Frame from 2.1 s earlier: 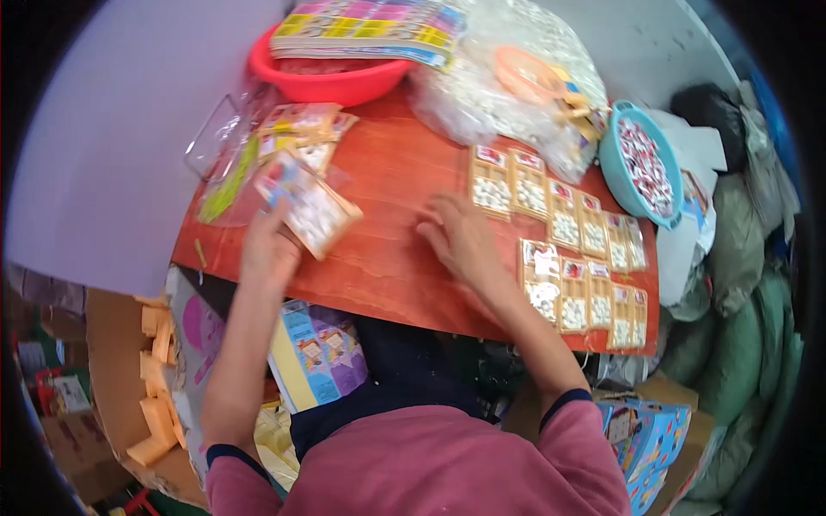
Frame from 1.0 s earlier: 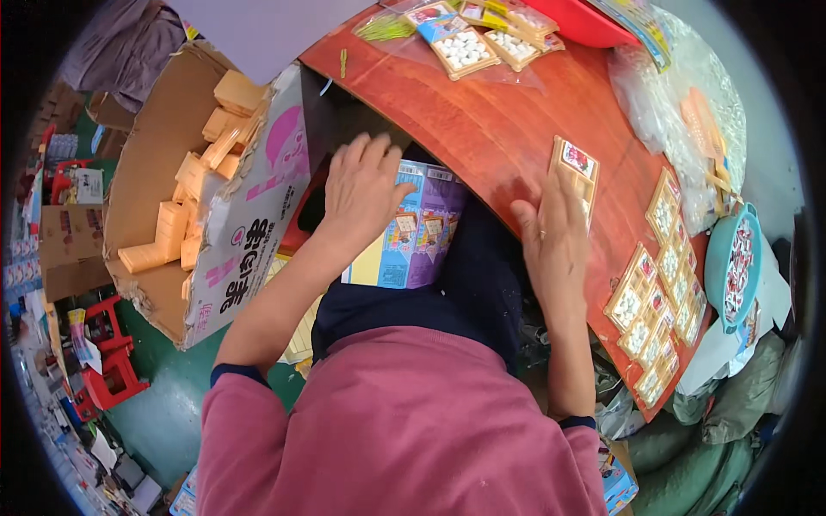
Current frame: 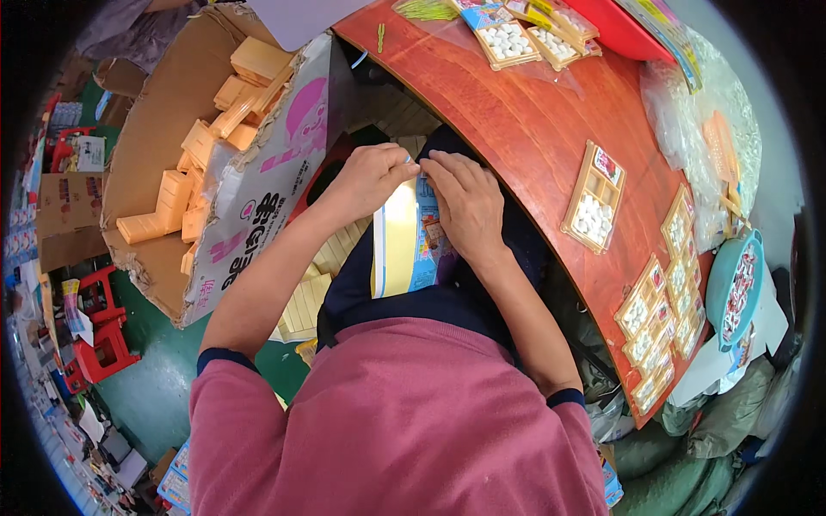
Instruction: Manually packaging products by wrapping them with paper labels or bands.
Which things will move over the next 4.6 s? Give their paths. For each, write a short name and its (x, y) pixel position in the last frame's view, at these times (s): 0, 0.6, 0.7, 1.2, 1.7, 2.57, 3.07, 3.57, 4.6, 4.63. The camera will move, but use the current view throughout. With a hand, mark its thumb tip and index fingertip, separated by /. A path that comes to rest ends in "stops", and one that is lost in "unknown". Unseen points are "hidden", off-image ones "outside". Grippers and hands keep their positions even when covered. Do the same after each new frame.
tan tray of white candies: (594, 197) (594, 197) (594, 197) (594, 197) (594, 197) (594, 197) (504, 192) (511, 206) (515, 226) (519, 226)
yellow sheet of sticker labels: (413, 235) (414, 233) (415, 232) (422, 227) (424, 215) stops
blue label strip: (427, 233) (432, 233) (434, 231) (431, 227) (563, 267) (594, 189) (506, 181) (511, 198) (514, 215) (516, 216)
left hand: (414, 170)/(397, 173) (418, 167)/(403, 181) (418, 167)/(407, 186) (411, 165)/(404, 170) (496, 190)/(497, 157) (565, 168)/(558, 149) (463, 171)/(445, 156) (500, 196)/(485, 203) (495, 200)/(509, 190) (499, 200)/(514, 190)
right hand: (435, 179)/(431, 161) (432, 177)/(430, 167) (435, 180)/(433, 167) (442, 226)/(446, 211) (633, 265)/(641, 265) (617, 206)/(640, 202) (542, 186)/(569, 173) (546, 187)/(568, 174) (527, 193)/(527, 183) (527, 194)/(527, 182)

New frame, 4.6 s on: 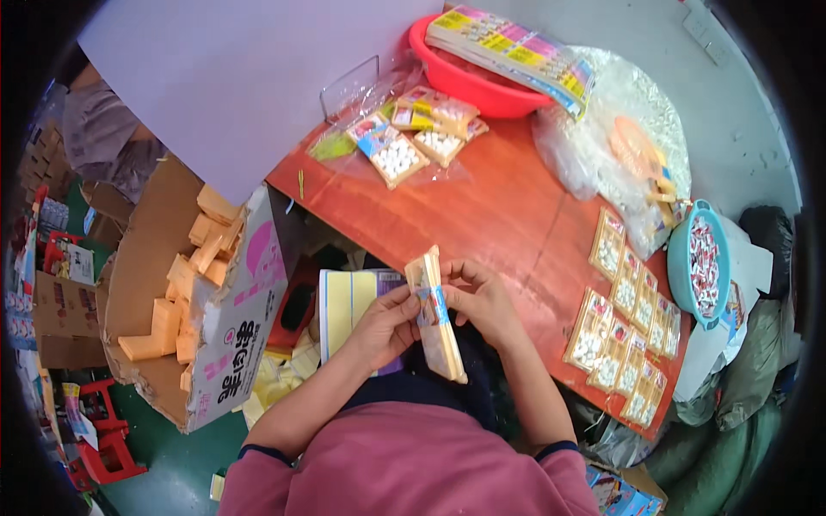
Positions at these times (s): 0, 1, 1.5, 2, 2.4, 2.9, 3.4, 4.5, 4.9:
tan tray of white candies: (436, 313) (402, 141) stops
tan tray of white candies: (608, 244) (607, 240) (514, 249) (496, 260) stops
yellow sheet of sticker labels: (357, 315) (357, 315) (357, 315) (361, 338) (359, 339) (359, 339) (356, 338) (363, 311) (363, 311)
blue label strip: (432, 306) (389, 132) stops
purple label strip: (396, 331) (396, 331) (396, 331) (383, 330) (379, 333) (380, 335) (380, 334) (505, 284) (522, 264)
left hand: (412, 297)/(429, 284) (378, 142)/(370, 133) (382, 242)/(376, 235) (364, 293)/(363, 285) (362, 280)/(354, 285) (364, 279)/(360, 292) (364, 278)/(362, 292) (427, 282)/(425, 249) (478, 252)/(459, 218)
right hand: (434, 286)/(437, 274) (585, 239)/(606, 228) (494, 273)/(517, 240) (396, 307)/(391, 288) (382, 289)/(373, 277) (383, 293)/(375, 284) (381, 292)/(375, 283) (578, 259)/(572, 261) (576, 233)/(567, 231)

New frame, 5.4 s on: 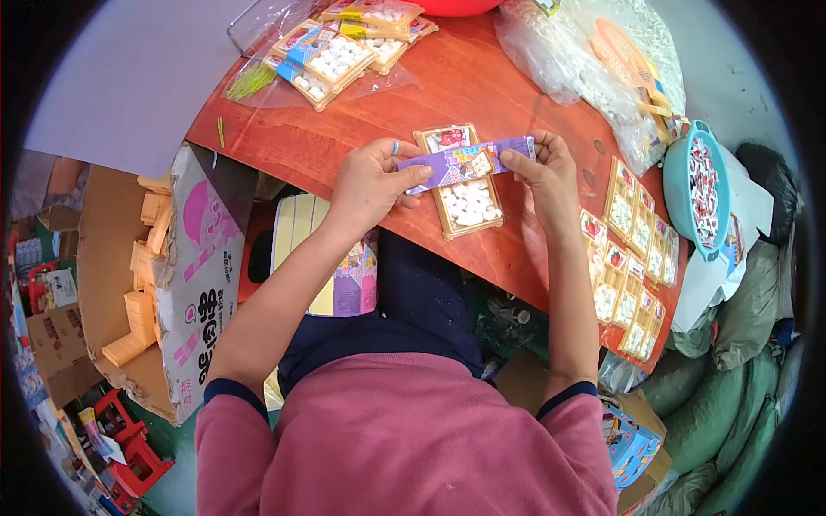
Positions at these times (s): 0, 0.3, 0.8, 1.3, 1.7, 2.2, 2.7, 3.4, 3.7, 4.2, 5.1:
tan tray of white candies: (460, 181) (460, 181) (368, 228) (366, 232) (364, 229) (364, 234) (362, 232) (341, 212) (347, 82) (338, 25) (338, 25)
tan tray of white candies: (581, 255) (581, 255) (581, 255) (581, 255) (581, 255) (581, 255) (581, 255) (581, 255) (581, 255) (580, 252) (481, 202)
yellow sheet of sticker labels: (328, 258) (328, 258) (328, 258) (328, 258) (328, 258) (328, 258) (328, 258) (328, 258) (328, 258) (328, 258) (306, 288)
purple label strip: (465, 164) (465, 165) (369, 216) (370, 218) (368, 215) (368, 218) (365, 218) (339, 202) (339, 71) (312, 17) (312, 17)
left hand: (427, 167)/(422, 157) (431, 169)/(419, 159) (326, 225)/(319, 215) (336, 224)/(348, 220) (328, 216)/(343, 213) (320, 216)/(334, 214) (329, 221)/(345, 208) (307, 204)/(332, 187) (314, 73)/(323, 63) (286, 54)/(288, 44) (298, 232)/(296, 230)
right hand: (505, 147)/(524, 135) (499, 154)/(520, 139) (409, 200)/(432, 171) (409, 198)/(426, 173) (405, 199)/(425, 173) (406, 198)/(427, 174) (393, 197)/(396, 181) (372, 199)/(385, 178) (454, 210)/(457, 200) (576, 268)/(599, 251) (408, 245)/(410, 221)

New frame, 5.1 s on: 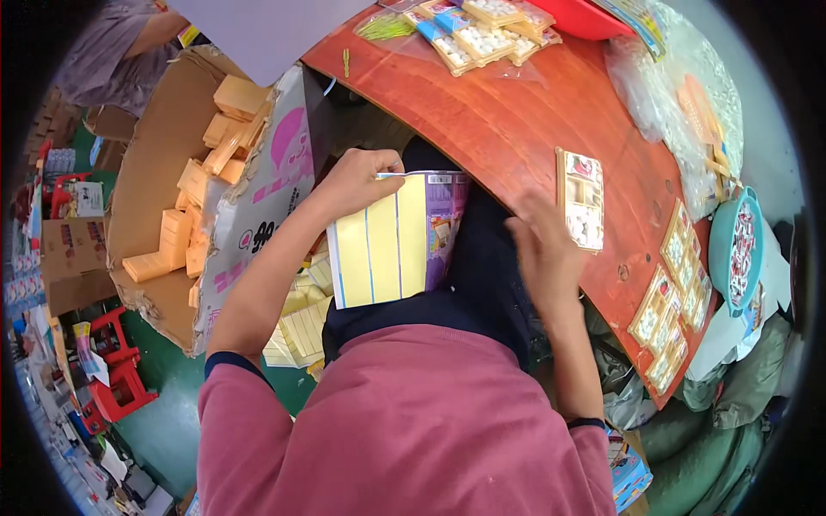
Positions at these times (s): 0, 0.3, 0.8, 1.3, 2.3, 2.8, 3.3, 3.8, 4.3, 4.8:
tan tray of white candies: (581, 200) (581, 200) (581, 200) (581, 200) (581, 200) (581, 200) (556, 200) (487, 197) (492, 201) (490, 203)
purple label strip: (439, 232) (439, 232) (433, 236) (432, 240) (566, 266) (586, 192) (552, 188) (486, 190) (489, 195) (475, 187)
left hand: (399, 182)/(394, 180) (416, 196)/(413, 168) (416, 180)/(410, 193) (414, 173)/(409, 195) (488, 207)/(498, 175) (553, 177)/(544, 163) (526, 181)/(515, 166) (449, 183)/(437, 179) (475, 194)/(465, 193) (455, 185)/(473, 181)
right hand: (515, 221)/(523, 199) (438, 198)/(440, 174) (438, 194)/(438, 169) (436, 191)/(428, 177) (649, 253)/(654, 258) (616, 198)/(637, 194) (584, 193)/(611, 188) (525, 189)/(554, 176) (526, 188)/(554, 176) (498, 180)/(507, 171)

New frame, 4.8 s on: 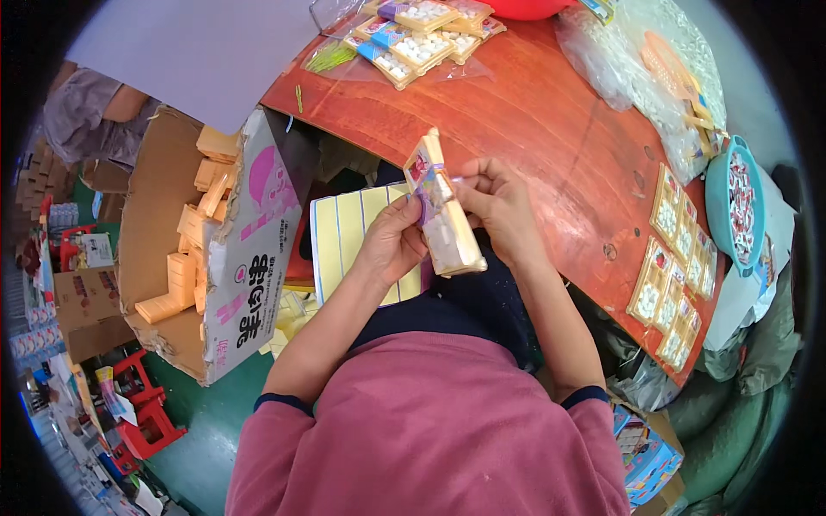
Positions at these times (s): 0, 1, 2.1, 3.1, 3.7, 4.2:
tan tray of white candies: (443, 206) (406, 72) hidden hidden hidden hidden
tan tray of white candies: (667, 203) (667, 203) (593, 176) (540, 184) stops
yellow sheet of sticker labels: (365, 243) (365, 243) (377, 243) (358, 266) stops
purple label strip: (432, 193) (387, 65) hidden hidden hidden hidden
pink label strip: (437, 242) (437, 242) (437, 242) (398, 236) stops
left hand: (410, 196)/(431, 187) (367, 68)/(374, 59) (394, 190)/(378, 165) (371, 199)/(365, 194) (375, 189)/(362, 201) (373, 189)/(361, 205)
right hand: (449, 182)/(460, 172) (523, 173)/(530, 175) (575, 190)/(594, 163) (402, 202)/(396, 180) (385, 196)/(382, 185) (395, 196)/(388, 185)

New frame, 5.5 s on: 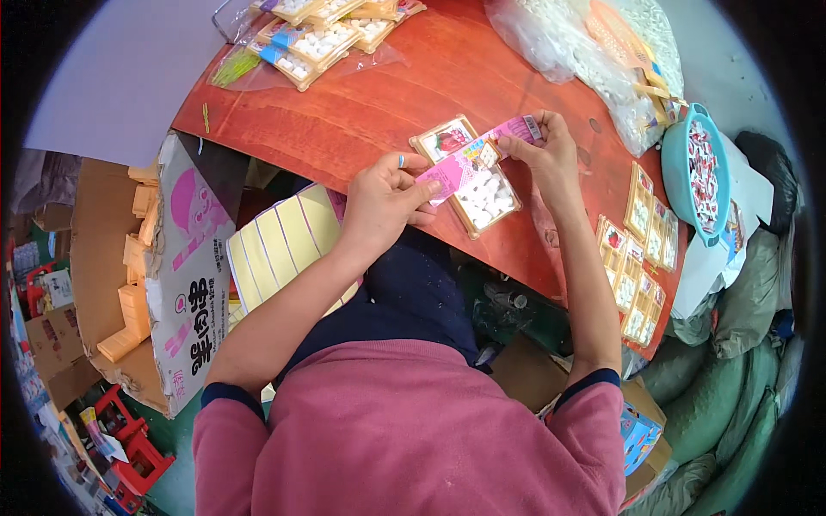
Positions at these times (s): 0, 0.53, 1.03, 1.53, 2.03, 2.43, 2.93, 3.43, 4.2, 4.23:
tan tray of white candies: (466, 177) (389, 204) (361, 202) (365, 204) (349, 224) (308, 228) (309, 223) (326, 72) outside outside
pink label strip: (475, 157) (394, 191) (374, 188) (375, 193) (358, 208) (308, 212) (306, 209) (314, 57) hidden hidden
left hand: (434, 181)/(427, 165) (347, 197)/(333, 194) (327, 188)/(321, 188) (343, 196)/(341, 197) (320, 210)/(344, 197) (307, 208)/(329, 198) (303, 202)/(332, 202) (284, 67)/(301, 55) outside (251, 1)/outside
right hand: (507, 136)/(524, 122) (430, 170)/(459, 145) (406, 184)/(436, 160) (406, 182)/(436, 160) (360, 185)/(375, 175) (318, 209)/(345, 198) (321, 192)/(342, 186) (400, 152)/(398, 155) (621, 195)/(635, 192) (617, 191)/(630, 188)

